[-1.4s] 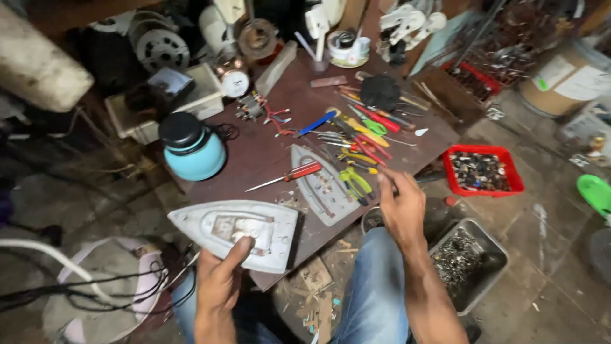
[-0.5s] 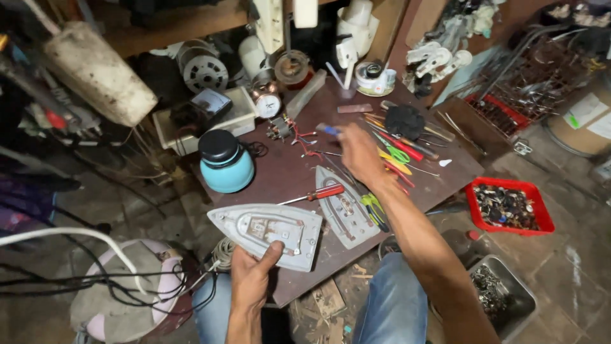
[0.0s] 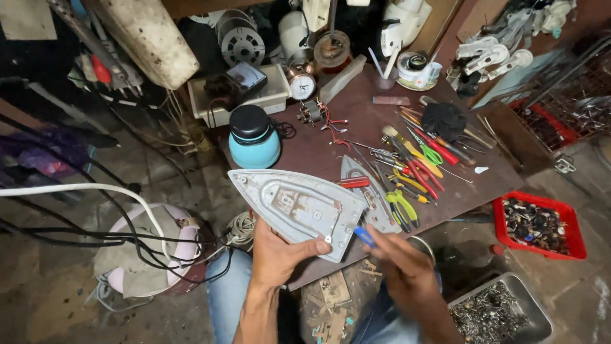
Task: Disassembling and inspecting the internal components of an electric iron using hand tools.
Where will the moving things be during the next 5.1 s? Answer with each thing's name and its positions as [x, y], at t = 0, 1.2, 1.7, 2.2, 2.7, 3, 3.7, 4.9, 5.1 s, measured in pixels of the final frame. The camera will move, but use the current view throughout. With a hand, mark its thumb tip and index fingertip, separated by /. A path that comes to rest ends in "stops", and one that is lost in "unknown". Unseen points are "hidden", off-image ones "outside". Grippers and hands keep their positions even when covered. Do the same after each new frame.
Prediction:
gray iron soleplate with heating element: [301, 210] [298, 215] [300, 217] [301, 218] stops
blue utility knife: [368, 239] [354, 244] [356, 245] [361, 244] [358, 254] [367, 251] [360, 249] [361, 249] [363, 245]
left hand: [331, 244]/[310, 214] [337, 246]/[317, 219] [338, 246]/[320, 222] [339, 250]/[325, 224] [338, 252]/[321, 227] [337, 253]/[316, 224] [339, 251]/[320, 227] [344, 249]/[324, 226] [344, 248]/[323, 227]
right hand: [377, 257]/[370, 229] [372, 270]/[359, 239] [378, 272]/[361, 241] [382, 268]/[365, 243] [374, 271]/[362, 247] [394, 274]/[380, 244] [389, 275]/[367, 247] [392, 279]/[365, 249] [387, 268]/[370, 245]

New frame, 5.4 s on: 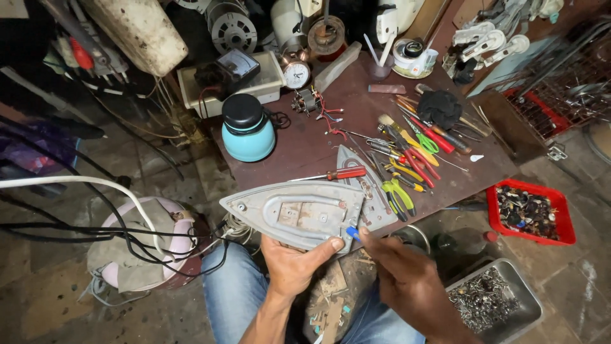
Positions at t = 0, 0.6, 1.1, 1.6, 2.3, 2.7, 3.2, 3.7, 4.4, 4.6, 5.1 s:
blue utility knife: [357, 236] [359, 234] [362, 234] [372, 234] [365, 239] [372, 237] [367, 238] [381, 239] [376, 241] [376, 240] [385, 245]
left hand: [339, 238]/[314, 213] [344, 237]/[322, 214] [345, 240]/[323, 213] [347, 239]/[327, 213] [350, 242]/[325, 210] [350, 244]/[330, 211] [350, 242]/[329, 213] [352, 245]/[332, 212] [351, 244]/[331, 218] [353, 244]/[335, 221] [356, 246]/[335, 227]
right hand: [381, 262]/[361, 238] [380, 258]/[362, 232] [386, 261]/[366, 233] [400, 259]/[381, 230] [393, 264]/[372, 236] [400, 256]/[382, 235] [392, 263]/[376, 235] [393, 257]/[388, 231] [394, 261]/[386, 237] [395, 259]/[387, 237] [396, 260]/[391, 233]

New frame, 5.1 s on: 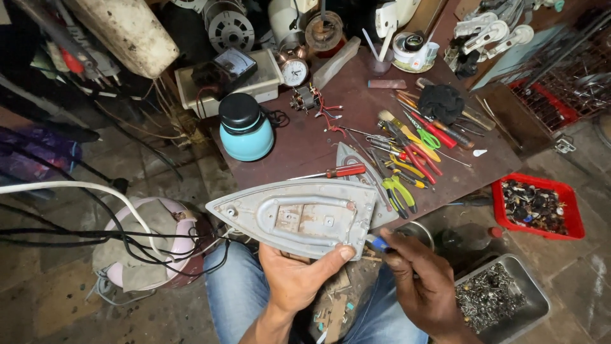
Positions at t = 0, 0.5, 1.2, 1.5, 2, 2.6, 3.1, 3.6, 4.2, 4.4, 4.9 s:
gray iron soleplate with heating element: [301, 216] [305, 218] [305, 236] [312, 232] [319, 227] [290, 217] [277, 213] [279, 215] [285, 215] stops
blue utility knife: [382, 245] [383, 232] [344, 264] [347, 262] [359, 266] [372, 244] [360, 249] [362, 254] [370, 253] [367, 255] [367, 261]
left hand: [350, 247]/[330, 227] [335, 246]/[317, 208] [320, 261]/[296, 215] [323, 252]/[306, 223] [329, 255]/[301, 213] [324, 253]/[321, 247] [325, 247]/[320, 241] [330, 253]/[328, 253] [337, 254]/[330, 252] [336, 254]/[331, 253] [335, 257]/[331, 257]
right hand: [393, 260]/[387, 232] [357, 235]/[356, 215] [346, 252]/[330, 253] [355, 248]/[333, 250] [361, 263]/[340, 248] [359, 245]/[360, 218] [340, 239]/[334, 225] [338, 243]/[335, 235] [349, 244]/[345, 235] [350, 248]/[344, 242] [346, 249]/[338, 249]

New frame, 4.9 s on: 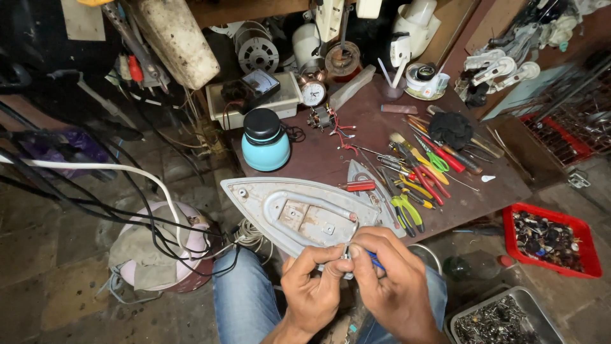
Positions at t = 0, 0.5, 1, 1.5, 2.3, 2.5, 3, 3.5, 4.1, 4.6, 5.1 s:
gray iron soleplate with heating element: [304, 217] [304, 219] [309, 219] [305, 217] [317, 215] [314, 216] [301, 220] [299, 232] [296, 227] [308, 228] [307, 200]
blue utility knife: [376, 261] [381, 260] [381, 259] [378, 258] [395, 265] [395, 266] [398, 227] [383, 229] [369, 230] stops
yellow and black pliers: [414, 191] [414, 191] [414, 191] [414, 191] [414, 191] [414, 191] [414, 191] [414, 191] [414, 191] [402, 186] [414, 190]
left hand: [346, 257]/[343, 258] [350, 257]/[345, 256] [346, 256]/[344, 256] [345, 254]/[345, 255] [347, 259]/[340, 252] [353, 262]/[344, 256] [338, 258]/[334, 258] [297, 254]/[295, 254] [294, 255]/[296, 251] [285, 232]/[296, 250] [311, 215]/[300, 238]
right hand: [358, 248]/[350, 249] [360, 245]/[355, 245] [359, 247]/[353, 253] [359, 243]/[351, 245] [373, 250]/[363, 250] [370, 250]/[362, 250] [389, 221]/[384, 207] [342, 232]/[329, 216] [423, 207]/[403, 174] [413, 208]/[415, 185] [418, 203]/[415, 199]

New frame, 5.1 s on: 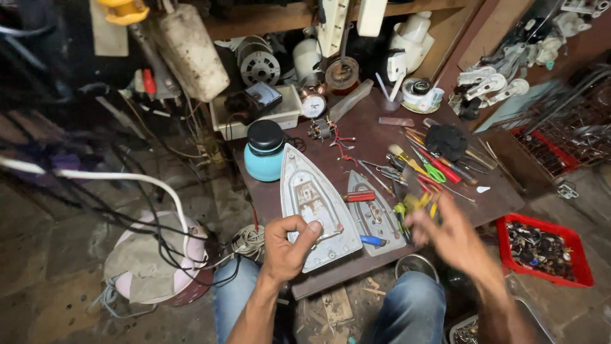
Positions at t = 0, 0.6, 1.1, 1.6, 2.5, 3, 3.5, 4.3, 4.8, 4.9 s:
gray iron soleplate with heating element: [313, 210] [339, 197] [331, 202] [330, 208] [330, 215] [332, 223] [339, 228] [345, 233] stops
yellow and black pliers: [418, 201] [387, 265] [384, 269] [387, 276] [376, 277] [370, 284] [374, 289] [376, 295] [381, 300] [379, 301]
left hand: [317, 225]/[306, 248] [342, 216]/[316, 241] [336, 214]/[312, 244] [342, 234]/[325, 254] [338, 223]/[318, 250] [329, 238]/[328, 261] [313, 237]/[338, 264] [349, 240]/[320, 267] [352, 242]/[318, 262] [352, 243]/[319, 261]
right hand: [419, 213]/[416, 210] [381, 273]/[365, 274] [375, 276]/[359, 273] [373, 279]/[367, 296] [367, 282]/[351, 287] [358, 293]/[340, 304] [361, 298]/[333, 306] [365, 310]/[356, 333] [371, 311]/[364, 335] [371, 312]/[355, 325]

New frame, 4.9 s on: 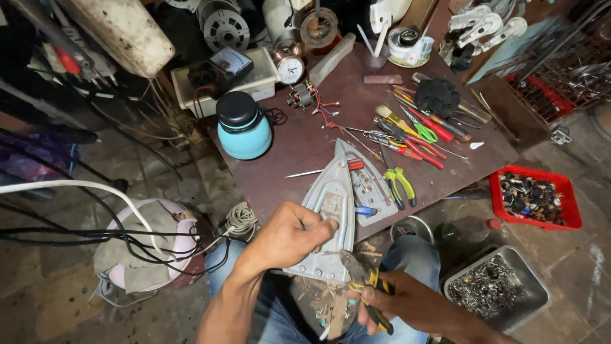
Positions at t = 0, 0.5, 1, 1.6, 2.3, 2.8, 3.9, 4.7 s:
gray iron soleplate with heating element: [327, 218] [329, 214] [330, 207] [328, 202] [336, 204] [333, 206] [316, 200] [309, 225]
yellow and black pliers: [366, 286] [364, 280] [358, 267] [343, 262] [345, 270] [347, 272] [339, 265] [330, 282]
left hand: [336, 222]/[302, 246] [339, 216]/[308, 241] [338, 210]/[323, 229] [332, 221]/[326, 227] [337, 230]/[332, 231] [337, 256]/[326, 207] [278, 258]/[306, 204] [257, 223]/[299, 218]
right hand: [362, 289]/[347, 301] [361, 282]/[346, 293] [348, 297]/[346, 292] [323, 289]/[339, 287] [326, 297]/[342, 291] [328, 282]/[344, 288] [321, 282]/[332, 286] [315, 304]/[332, 306]

